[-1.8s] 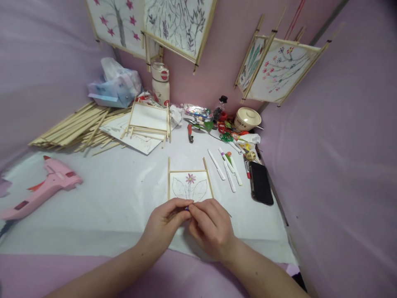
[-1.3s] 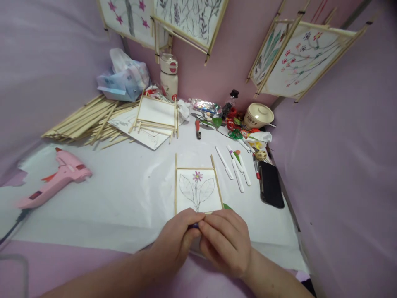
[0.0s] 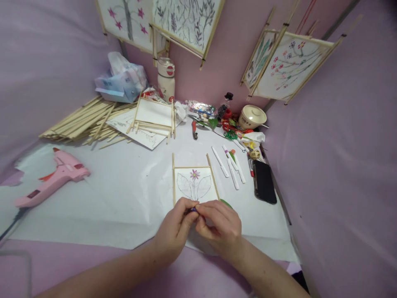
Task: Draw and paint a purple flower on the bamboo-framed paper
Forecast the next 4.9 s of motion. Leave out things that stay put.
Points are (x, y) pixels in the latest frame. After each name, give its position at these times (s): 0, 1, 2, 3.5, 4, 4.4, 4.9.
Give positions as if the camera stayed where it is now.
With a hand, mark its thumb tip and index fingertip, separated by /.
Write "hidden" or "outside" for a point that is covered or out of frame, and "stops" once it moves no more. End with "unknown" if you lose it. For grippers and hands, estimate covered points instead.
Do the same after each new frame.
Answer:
small purple paint pot with hinged lid: (193, 210) (204, 210) (204, 215) (191, 195) (191, 195) (191, 195) (189, 191)
left hand: (193, 211)/(199, 210) (199, 216)/(203, 199) (202, 226)/(206, 198) (192, 203)/(192, 180) (191, 203)/(191, 180) (190, 203)/(191, 180) (191, 201)/(190, 177)
right hand: (204, 212)/(196, 211) (210, 202)/(206, 203) (210, 205)/(207, 203) (244, 149)/(239, 142) (241, 141)/(238, 142) (243, 144)/(243, 141) (260, 168)/(264, 152)

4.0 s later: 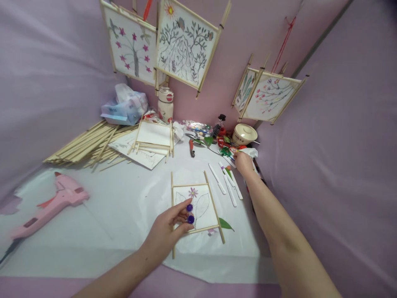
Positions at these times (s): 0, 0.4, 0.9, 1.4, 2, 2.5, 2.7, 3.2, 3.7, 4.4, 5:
small purple paint pot with hinged lid: (190, 215) (190, 215) (189, 211) (181, 201) (171, 190) (173, 193) (174, 194) (176, 195) stops
thin blue paintbrush: hidden hidden (259, 175) (249, 186) (240, 176) (217, 175) (225, 183) (211, 213) (208, 203) (207, 199) (207, 198)
left hand: (190, 224)/(191, 200) (190, 225)/(191, 200) (191, 222)/(189, 197) (185, 210)/(181, 187) (177, 199)/(171, 177) (177, 201)/(174, 181) (177, 202)/(176, 182) (178, 204)/(177, 183) (179, 206)/(179, 185) stops
right hand: (236, 158)/(234, 158) (239, 161)/(238, 158) (255, 185)/(258, 170) (258, 179)/(254, 186) (244, 169)/(242, 175) (213, 176)/(209, 175) (218, 183)/(211, 187) (198, 212)/(189, 212) (197, 202)/(191, 201) (198, 197)/(191, 198) (198, 198)/(191, 198)

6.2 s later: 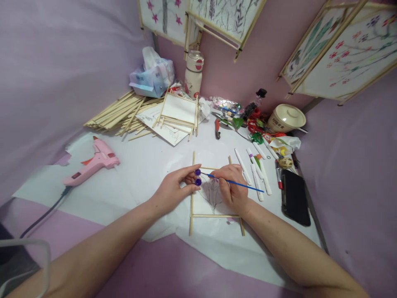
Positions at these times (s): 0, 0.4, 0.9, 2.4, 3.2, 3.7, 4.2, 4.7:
small purple paint pot with hinged lid: (198, 177) (198, 177) (193, 169) (189, 166) stops
thin blue paintbrush: (231, 182) (231, 182) (235, 169) (222, 161) stops
left hand: (199, 187)/(201, 166) (199, 187)/(202, 165) (197, 179)/(194, 158) (194, 175)/(191, 155) stops
right hand: (220, 179)/(213, 178) (221, 179)/(213, 179) (232, 168)/(221, 168) (214, 162)/(212, 167) stops

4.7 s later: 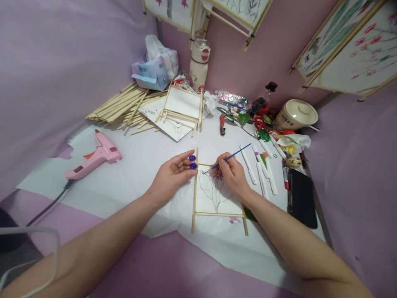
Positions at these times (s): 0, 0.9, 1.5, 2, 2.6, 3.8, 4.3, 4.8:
thin blue paintbrush: (227, 158) (227, 159) (230, 162) (229, 167) (228, 167) (228, 166) (227, 167) (227, 171)
right hand: (219, 159)/(218, 165) (219, 159)/(218, 166) (221, 163)/(217, 170) (219, 169)/(214, 174) (218, 169)/(214, 174) stops

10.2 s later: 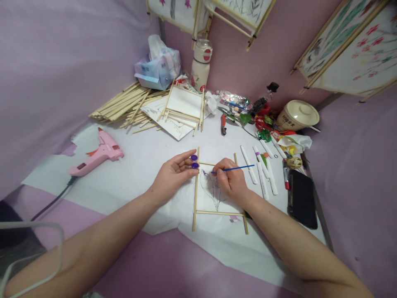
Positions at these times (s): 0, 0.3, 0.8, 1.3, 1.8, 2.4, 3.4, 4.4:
small purple paint pot with hinged lid: (195, 161) (194, 162) (194, 162) (194, 162) (198, 167) (200, 170) (197, 166) (195, 163)
thin blue paintbrush: (230, 169) (228, 170) (230, 169) (230, 168) (239, 176) (237, 175) (236, 171) (228, 167)
left hand: (199, 171)/(196, 151) (199, 172)/(196, 152) (200, 172)/(197, 151) (199, 172)/(196, 151) (202, 177)/(201, 156) (203, 179)/(204, 157) (202, 176)/(200, 155) (201, 173)/(197, 152)
right hand: (218, 169)/(214, 174) (217, 169)/(212, 173) (218, 169)/(213, 174) (219, 170)/(214, 176) (228, 174)/(220, 172) (224, 173)/(216, 172) (226, 169)/(219, 172) (216, 167)/(213, 171)

